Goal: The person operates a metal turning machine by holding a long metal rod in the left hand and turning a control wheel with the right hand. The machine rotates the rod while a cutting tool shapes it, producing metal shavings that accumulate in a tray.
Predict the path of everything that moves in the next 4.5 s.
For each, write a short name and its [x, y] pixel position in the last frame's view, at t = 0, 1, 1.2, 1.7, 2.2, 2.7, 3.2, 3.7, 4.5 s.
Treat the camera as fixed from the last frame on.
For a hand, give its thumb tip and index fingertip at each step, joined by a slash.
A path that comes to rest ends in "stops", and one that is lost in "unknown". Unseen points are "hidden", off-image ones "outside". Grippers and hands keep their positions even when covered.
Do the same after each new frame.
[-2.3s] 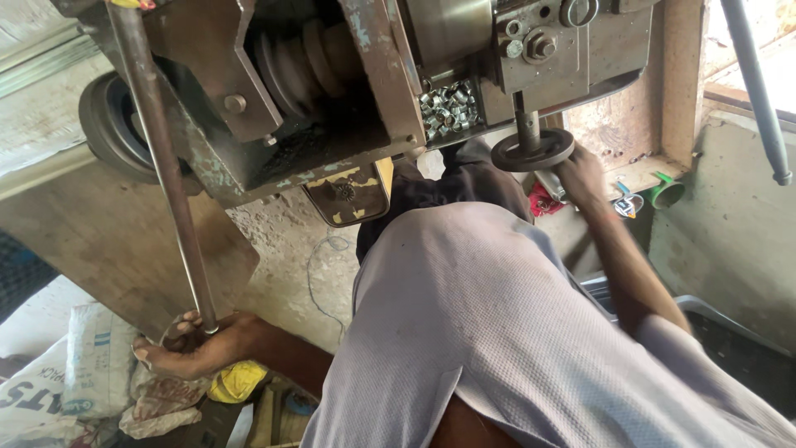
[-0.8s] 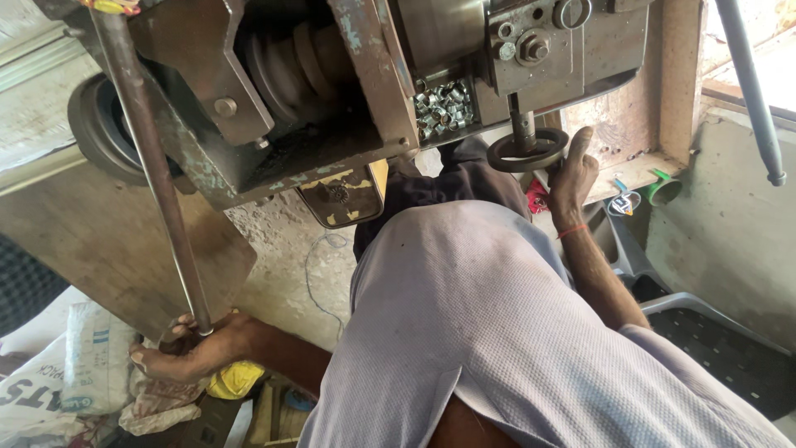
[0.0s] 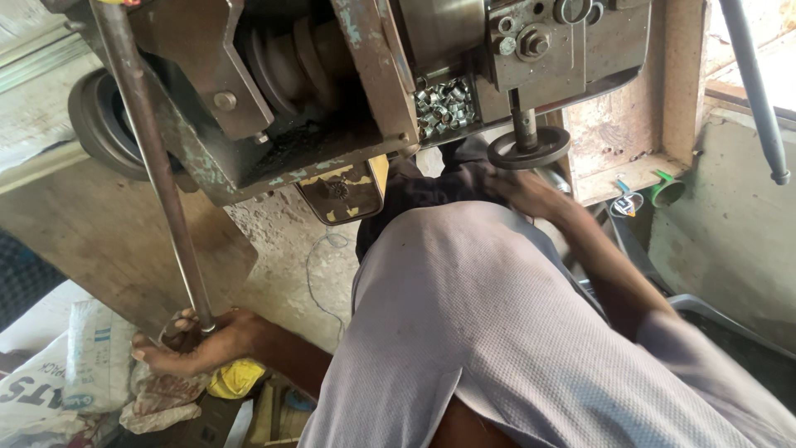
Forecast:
left hand: [166, 337]/[135, 352] [137, 360]/[138, 335] [135, 353]/[143, 333] [137, 353]/[138, 329] [189, 334]/[152, 354] [131, 352]/[141, 330] [134, 352]/[133, 329] [133, 346]/[147, 329] [143, 360]/[155, 335]
right hand: [521, 184]/[510, 182] [574, 147]/[539, 159] [594, 126]/[549, 143] [501, 158]/[494, 151] [530, 155]/[518, 148] [531, 153]/[527, 141] [584, 135]/[548, 138] [506, 163]/[505, 167] [505, 171]/[511, 172]

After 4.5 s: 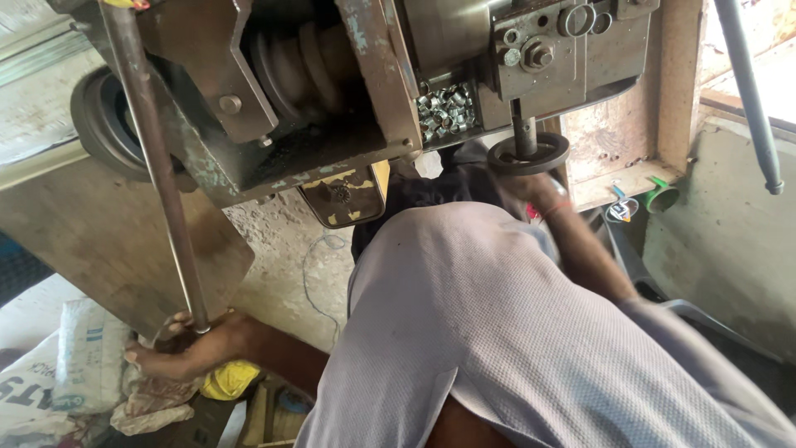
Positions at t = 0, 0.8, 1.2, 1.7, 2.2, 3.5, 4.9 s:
left hand: [135, 361]/[148, 335] [126, 353]/[129, 332] [131, 355]/[140, 333] [148, 359]/[126, 341] [125, 355]/[136, 332] [155, 346]/[133, 349] [164, 317]/[131, 348]
right hand: [502, 175]/[508, 176] [585, 138]/[542, 147] [519, 161]/[508, 179] [523, 180]/[511, 173] [510, 175]/[505, 164] [532, 157]/[529, 149] [585, 139]/[546, 144]

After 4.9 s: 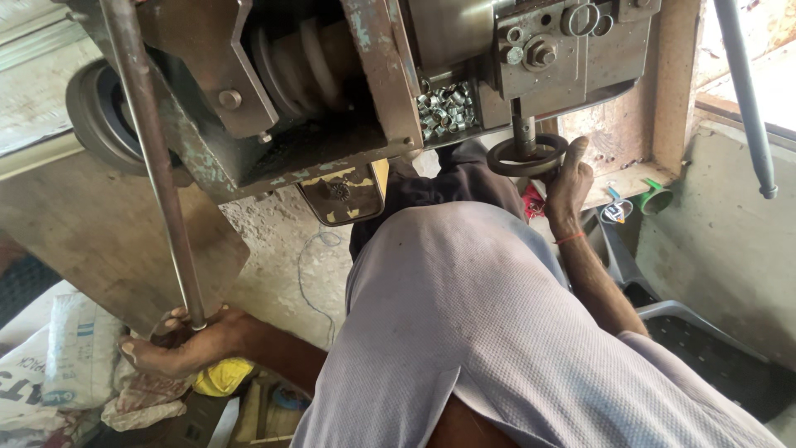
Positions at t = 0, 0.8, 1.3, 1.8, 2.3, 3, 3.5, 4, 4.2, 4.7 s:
left hand: [162, 315]/[129, 347] [133, 352]/[140, 330] [140, 348]/[136, 326] [125, 349]/[130, 328] [136, 350]/[135, 327] [134, 353]/[125, 327] [128, 349]/[120, 330] [125, 348]/[128, 328] [129, 350]/[128, 326] [130, 349]/[122, 325]
right hand: [585, 142]/[546, 147] [537, 170]/[528, 170] [503, 177]/[501, 171] [517, 160]/[508, 176] [597, 138]/[562, 173] [504, 186]/[500, 189] [513, 175]/[501, 181] [564, 152]/[531, 158] [586, 136]/[542, 154] [484, 167]/[482, 161]

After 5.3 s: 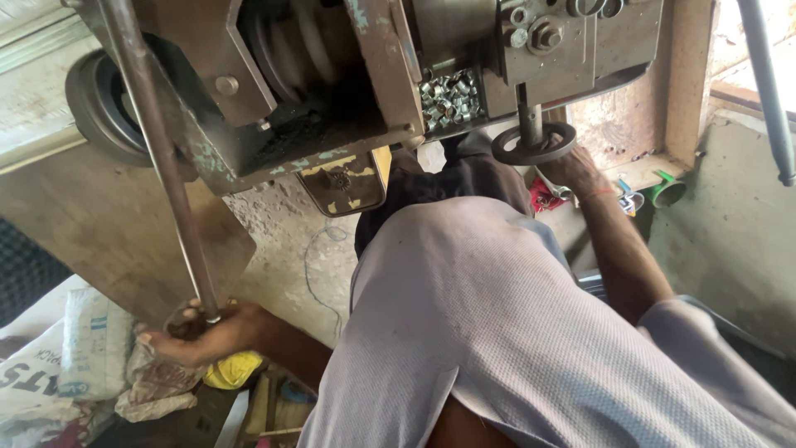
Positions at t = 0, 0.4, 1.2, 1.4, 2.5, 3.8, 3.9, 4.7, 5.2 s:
left hand: [152, 337]/[138, 326] [132, 341]/[136, 322] [138, 339]/[135, 320] [136, 338]/[133, 319] [128, 344]/[139, 327] [132, 343]/[136, 325] [141, 345]/[137, 322] [129, 342]/[137, 325] [132, 346]/[136, 323]
right hand: [518, 149]/[512, 142] [543, 153]/[536, 148] [593, 142]/[561, 177] [490, 160]/[498, 161] [526, 170]/[522, 156] [540, 168]/[524, 172] [505, 181]/[507, 181] [506, 173]/[504, 175] [594, 138]/[553, 147]

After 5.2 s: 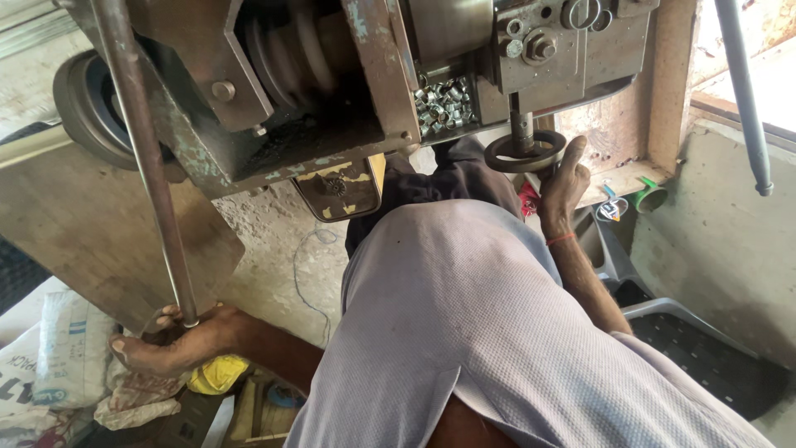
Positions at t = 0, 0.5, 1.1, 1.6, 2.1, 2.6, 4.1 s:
left hand: [118, 350]/[121, 327] [142, 344]/[122, 342] [159, 312]/[116, 353] [134, 342]/[111, 337] [145, 340]/[122, 343] [138, 339]/[121, 332] [131, 350]/[122, 328]
right hand: [584, 142]/[544, 150] [501, 153]/[502, 156] [511, 164]/[502, 157] [495, 173]/[496, 181] [596, 140]/[555, 170] [529, 157]/[527, 153] [585, 141]/[542, 157]

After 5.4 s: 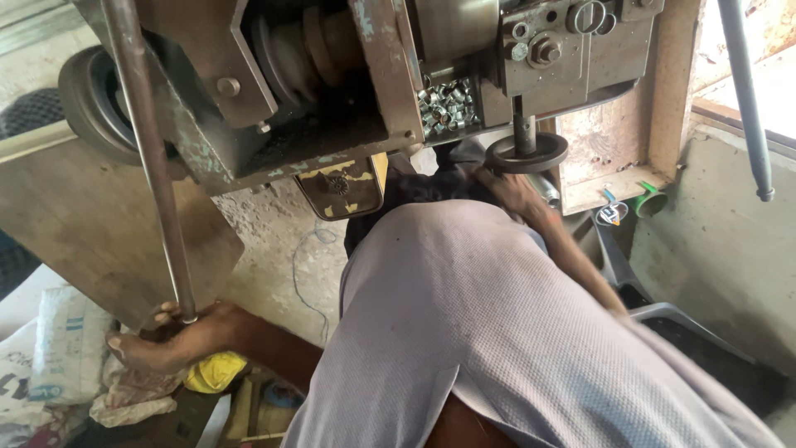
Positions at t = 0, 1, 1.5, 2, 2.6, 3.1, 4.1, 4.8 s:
left hand: [121, 352]/[119, 328] [144, 334]/[119, 334] [124, 341]/[114, 321] [115, 344]/[120, 333] [120, 349]/[125, 323] [134, 330]/[121, 328] [122, 344]/[112, 341] [126, 342]/[113, 348]
right hand: [494, 174]/[498, 181] [597, 139]/[549, 157] [540, 157]/[532, 155] [505, 173]/[503, 162] [539, 155]/[518, 172] [584, 149]/[543, 161] [496, 169]/[507, 168] [581, 149]/[546, 145]

